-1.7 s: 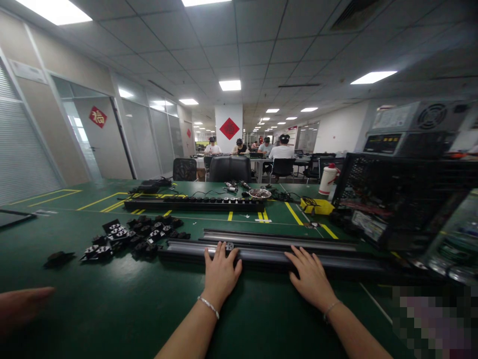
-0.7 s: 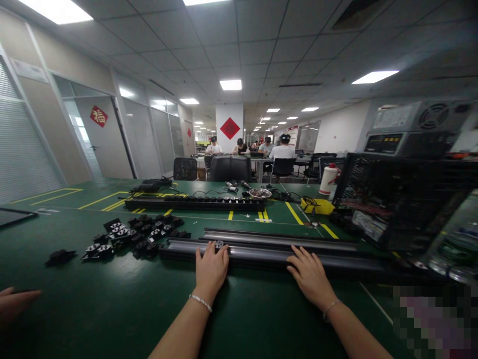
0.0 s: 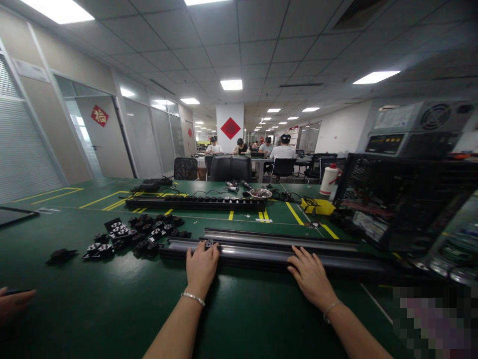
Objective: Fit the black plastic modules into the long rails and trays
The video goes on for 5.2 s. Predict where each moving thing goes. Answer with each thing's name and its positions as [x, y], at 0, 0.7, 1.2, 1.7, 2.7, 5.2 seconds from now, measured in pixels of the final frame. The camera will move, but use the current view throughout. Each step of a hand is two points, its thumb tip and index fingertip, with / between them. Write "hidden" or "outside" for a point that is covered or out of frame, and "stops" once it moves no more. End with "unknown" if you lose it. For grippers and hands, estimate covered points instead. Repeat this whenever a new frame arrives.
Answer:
black plastic socket module: [209, 244] [198, 243] [191, 243] [187, 242] [180, 240] [142, 251]
left hand: [215, 251]/[217, 243] [203, 248]/[206, 242] [197, 246]/[198, 242] [193, 245]/[194, 241] [186, 243]/[188, 240] [150, 250]/[147, 256]

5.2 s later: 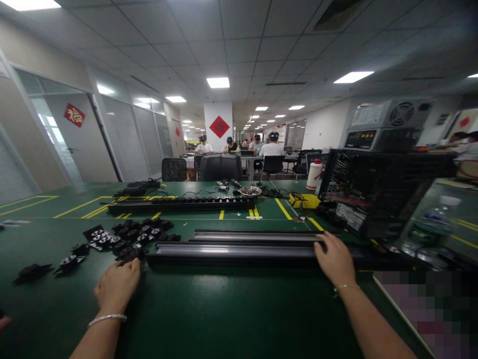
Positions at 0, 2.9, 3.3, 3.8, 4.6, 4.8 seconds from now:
black plastic socket module: hidden [349, 247] [342, 248] [335, 248] [325, 248] [322, 248]
left hand: [136, 257]/[133, 264] [224, 254]/[222, 242] unknown
right hand: [317, 243]/[316, 236] [340, 247]/[346, 246] [334, 246]/[341, 245] [328, 246]/[335, 244] [318, 246]/[326, 244] [316, 247]/[323, 244]

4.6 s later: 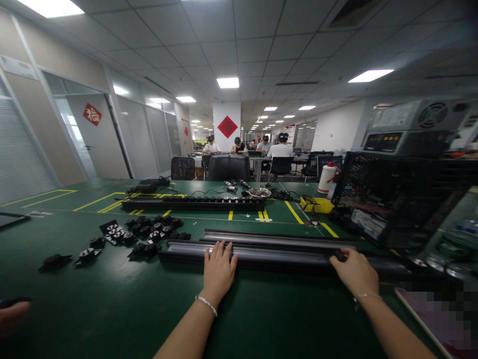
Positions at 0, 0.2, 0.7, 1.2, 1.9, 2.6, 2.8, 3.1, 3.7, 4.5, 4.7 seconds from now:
black plastic socket module: [341, 256] [338, 256] [331, 256] [324, 255] [314, 255] [305, 253] [303, 253] [299, 252] [292, 251] [284, 250] [283, 250]
right hand: [334, 254]/[341, 252] [331, 255]/[338, 251] [325, 255]/[331, 252] [318, 254]/[323, 251] [309, 253]/[314, 251] [301, 253]/[307, 249] [299, 253]/[305, 249] [296, 253]/[302, 249] [289, 252]/[294, 248] [282, 252]/[286, 246] [280, 252]/[285, 247]

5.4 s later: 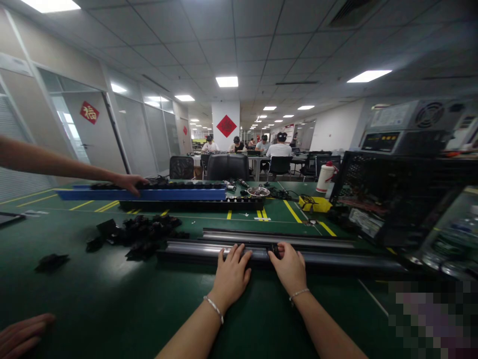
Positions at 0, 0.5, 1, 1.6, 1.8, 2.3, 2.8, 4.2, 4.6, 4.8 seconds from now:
black plastic socket module: [274, 249] [271, 249] [270, 251] [264, 250] [261, 248] [252, 249] [246, 248] [225, 246] [219, 245] [216, 245]
left hand: [249, 268]/[252, 252] [263, 279]/[269, 256] [279, 277]/[276, 251] [276, 274]/[273, 252] [273, 273]/[269, 251] [262, 270]/[260, 250] [256, 268]/[254, 250] [234, 264]/[233, 249] [226, 262]/[228, 248] [223, 261]/[224, 247]
right hand: [271, 252]/[277, 246] [270, 251]/[273, 247] [273, 248]/[270, 247] [284, 252]/[280, 244] stops

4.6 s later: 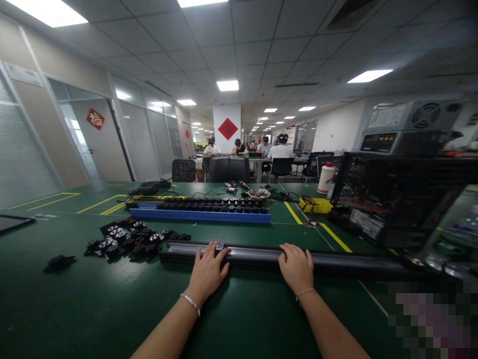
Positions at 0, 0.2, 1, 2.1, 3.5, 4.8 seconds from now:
black plastic socket module: [220, 246] [216, 246] [201, 246] [179, 245] [157, 240] [148, 255]
left hand: [226, 263]/[228, 249] [223, 262]/[225, 249] [208, 258]/[209, 247] [185, 250]/[186, 244] [165, 247]/[168, 244] [213, 254]/[212, 243]
right hand: [284, 254]/[280, 247] [284, 254]/[279, 247] [284, 254]/[280, 247] [284, 254]/[280, 247] [284, 254]/[280, 248] [378, 249]/[402, 245]

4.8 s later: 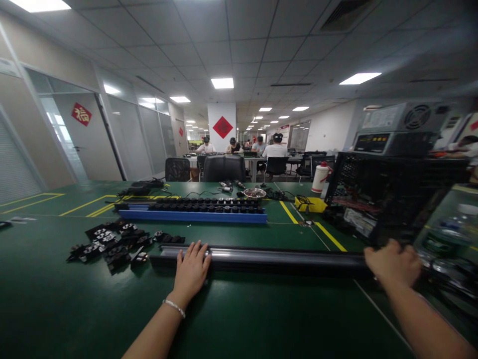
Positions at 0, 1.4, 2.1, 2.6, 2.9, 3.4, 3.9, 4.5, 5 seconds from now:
black plastic socket module: hidden hidden [370, 258] [348, 257] [335, 256] [320, 256] [310, 255] [301, 254] [293, 253]

